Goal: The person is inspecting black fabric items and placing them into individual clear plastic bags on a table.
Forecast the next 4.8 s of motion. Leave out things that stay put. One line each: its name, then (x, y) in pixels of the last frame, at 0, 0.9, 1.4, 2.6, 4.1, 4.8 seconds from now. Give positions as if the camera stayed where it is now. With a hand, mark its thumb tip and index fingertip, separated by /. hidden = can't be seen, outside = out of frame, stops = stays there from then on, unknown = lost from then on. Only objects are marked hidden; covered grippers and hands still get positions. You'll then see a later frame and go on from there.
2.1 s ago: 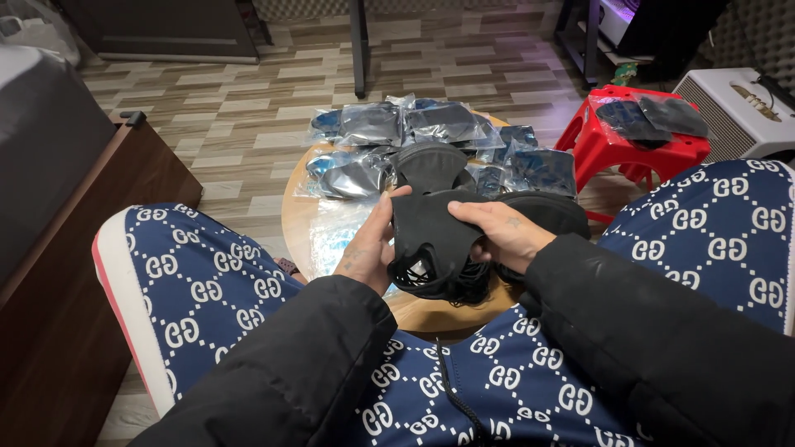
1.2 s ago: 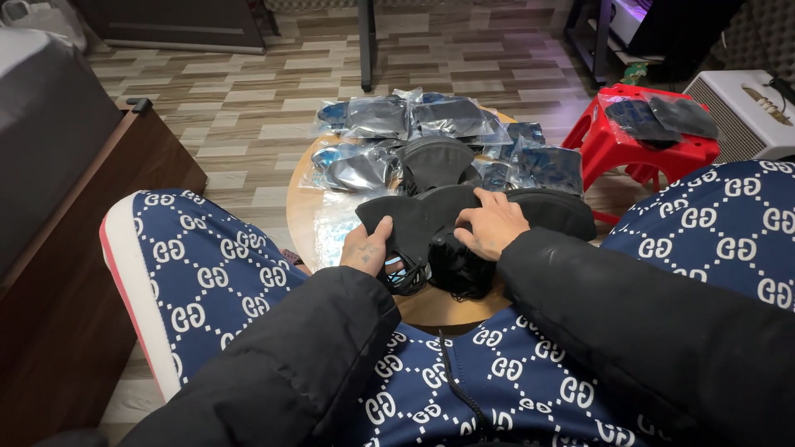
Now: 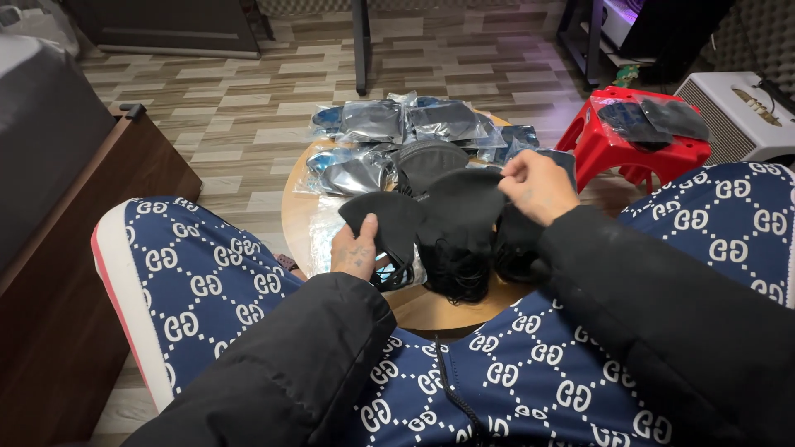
stack of black face masks: (383, 227) (419, 244) (432, 236) (455, 215) (455, 214) (473, 168)
black face mask: (463, 205) (432, 229) (434, 229) hidden hidden hidden
clear plastic bag: (328, 236) (328, 236) (328, 236) (328, 236) (378, 242) (414, 216)
left hand: (373, 213)/(360, 221) (386, 184)/(401, 208) (387, 186)/(411, 188) (376, 233)/(354, 226) (365, 236)/(345, 222) (399, 215)/(388, 197)
right hand: (508, 185)/(507, 180) (464, 215)/(465, 220) (452, 204)/(453, 219) (468, 200)/(473, 204) (468, 206)/(476, 200) (482, 160)/(483, 147)

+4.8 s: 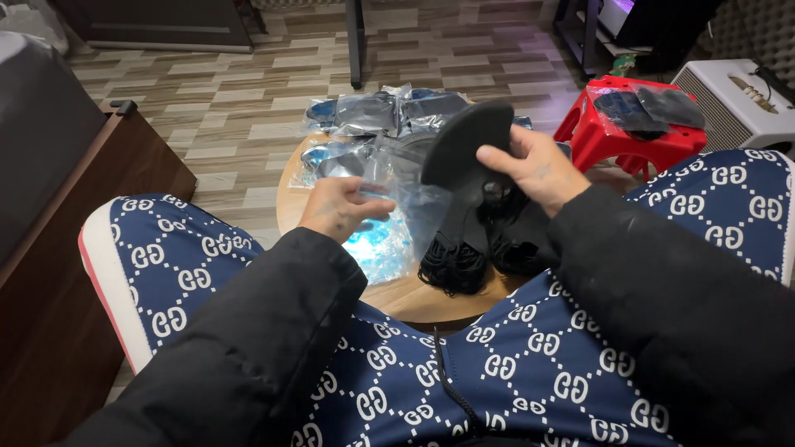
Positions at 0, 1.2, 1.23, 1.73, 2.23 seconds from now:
stack of black face masks: (468, 159) (435, 237) (438, 234) (447, 213) (396, 160)
clear plastic bag: (400, 205) (437, 219) (437, 219) (440, 206) (401, 152)
left hand: (394, 209)/(383, 190) (448, 196)/(427, 146) (437, 184)/(410, 137) (420, 204)/(407, 194) (377, 155)/(371, 160)
right hand: (477, 151)/(478, 138) (452, 224)/(440, 214) (455, 221)/(446, 214) (452, 206)/(455, 206) (509, 145)/(506, 143)

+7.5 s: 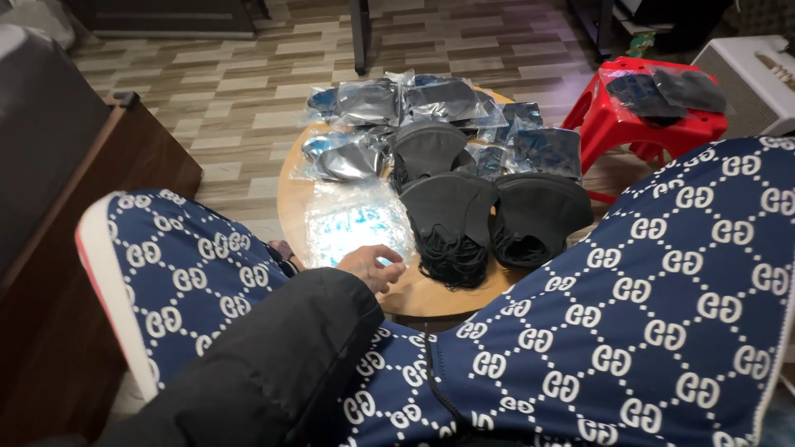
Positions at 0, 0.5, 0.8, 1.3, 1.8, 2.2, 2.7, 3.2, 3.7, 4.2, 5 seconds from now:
bundle of blue-printed clear plastic bags: hidden hidden hidden (494, 151) (416, 187) (408, 207) (345, 234) (329, 238) stops
black face mask: (542, 209) (542, 209) (542, 209) (542, 209) (542, 209) (542, 209) (542, 209) (542, 209) (520, 204) (520, 183) (409, 233)
left hand: (401, 267)/(396, 262) (404, 250)/(398, 248) (397, 228)/(398, 226) (458, 153)/(457, 162) (408, 171)/(397, 182) (399, 189)/(391, 192) (330, 217)/(307, 226) (331, 211)/(302, 199) (369, 212)/(358, 194) (412, 194)/(406, 188) (414, 217)/(405, 216)

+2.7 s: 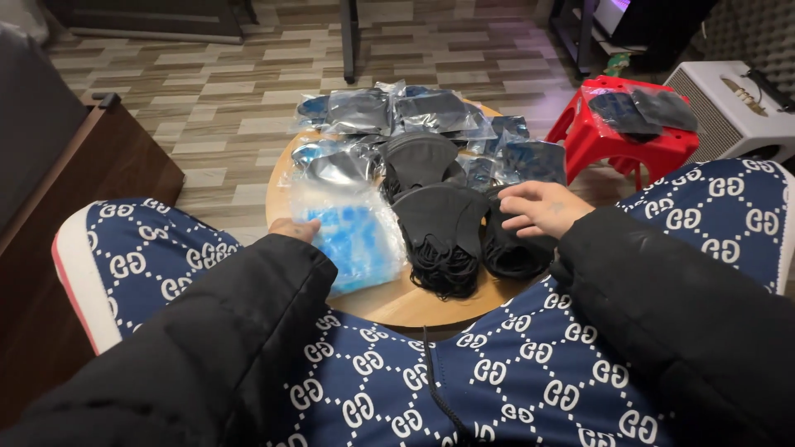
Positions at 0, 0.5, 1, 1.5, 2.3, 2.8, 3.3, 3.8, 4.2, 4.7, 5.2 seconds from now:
black face mask: (512, 223) (512, 223) (522, 213) (526, 192) (417, 238) (419, 243) (417, 237) (417, 249) (430, 250) (440, 245) (427, 242)
black face mask: hidden hidden hidden hidden (520, 214) (523, 213) (514, 204) (434, 237) (436, 236) (441, 233) (428, 232)
left hand: (322, 222)/(297, 231) (324, 216)/(294, 203) (364, 217)/(353, 199) (410, 200)/(402, 194) (410, 224)/(400, 223) (410, 226)/(404, 230) (401, 215)/(398, 223) (419, 226)/(420, 235) (407, 196)/(407, 222) (393, 197)/(413, 189) (410, 221)/(402, 235)
right hand: (502, 202)/(505, 194) (518, 209)/(520, 196) (541, 204)/(548, 182) (541, 166)/(542, 162) (543, 206)/(558, 178) (548, 205)/(558, 189) (539, 182)/(539, 176) (456, 229)/(460, 223) (455, 224)/(458, 217) (458, 212)/(452, 223) (475, 207)/(476, 208)

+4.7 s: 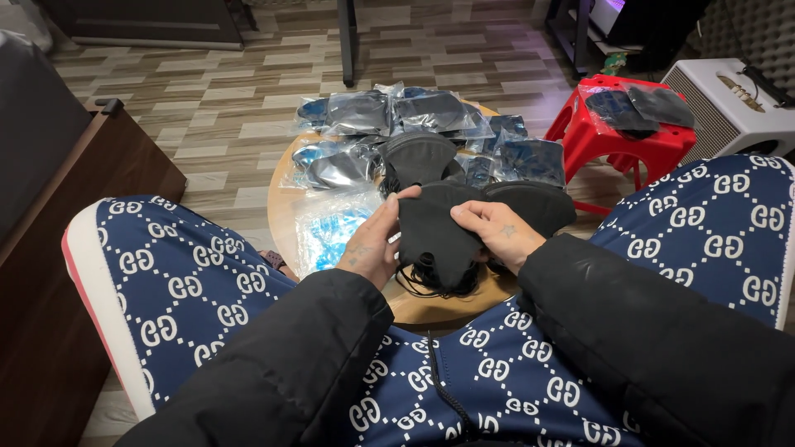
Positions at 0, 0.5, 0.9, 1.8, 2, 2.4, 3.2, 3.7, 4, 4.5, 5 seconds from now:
black face mask: (435, 236) (424, 236) (415, 238) (399, 232) hidden hidden hidden hidden hidden hidden hidden
black face mask: (439, 231) (427, 231) (417, 235) hidden hidden hidden hidden hidden hidden hidden hidden
black face mask: (537, 206) (537, 206) (537, 206) (445, 223) (429, 236) (433, 233) (435, 225) (427, 228) (412, 232) stops
black face mask: hidden hidden hidden hidden (532, 204) (532, 204) (532, 204) (532, 204) (532, 204) (508, 208) (515, 185)
left hand: (390, 196)/(411, 188) (408, 220)/(401, 235) (398, 222)/(393, 236) (409, 219)/(401, 233) (420, 223)/(415, 236) (424, 212)/(420, 231) (390, 191)/(408, 184) (412, 212)/(403, 226) (391, 214)/(386, 225) (395, 217)/(391, 228) (398, 215)/(396, 227)
right hand: (455, 211)/(450, 221) (472, 206)/(474, 207) (530, 215)/(545, 183) (473, 207)/(467, 201) (451, 221)/(452, 215) (446, 220)/(451, 215) (453, 203)/(446, 219) (465, 199)/(466, 206) (523, 203)/(531, 183) (529, 203)/(540, 182) (538, 167)/(536, 166)

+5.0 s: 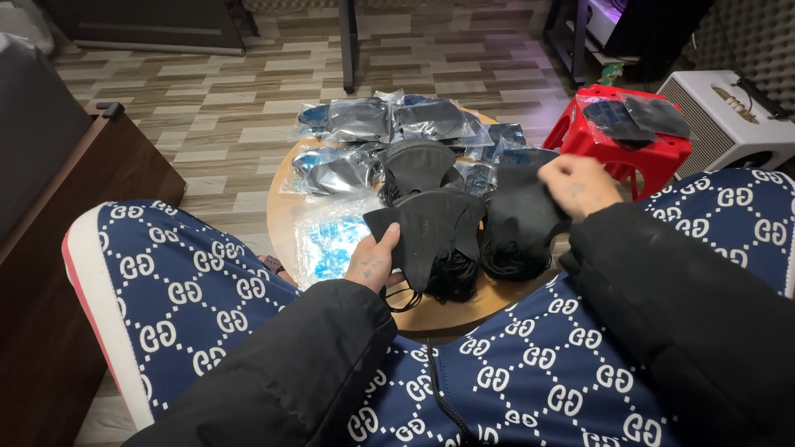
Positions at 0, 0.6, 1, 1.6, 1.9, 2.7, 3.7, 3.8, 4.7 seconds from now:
black face mask: (522, 199) (438, 240) (439, 237) (443, 235) (441, 238) (418, 236) hidden hidden hidden
black face mask: hidden (535, 211) (535, 211) (535, 211) (535, 211) (535, 211) (445, 235) stops
left hand: (399, 221)/(396, 233) (427, 226)/(427, 242) (409, 208)/(412, 231) (389, 196)/(413, 191) (402, 192)/(424, 197) (403, 225)/(399, 235) (418, 221)/(413, 233) (422, 223)/(418, 234) (388, 195)/(412, 191)
right hand: (539, 174)/(537, 174) (447, 229)/(453, 222) (446, 216)/(451, 209) (454, 209)/(446, 221) (455, 207)/(448, 221) (528, 217)/(542, 188) (460, 219)/(454, 210) (457, 224)/(458, 215) (458, 209)/(452, 221)

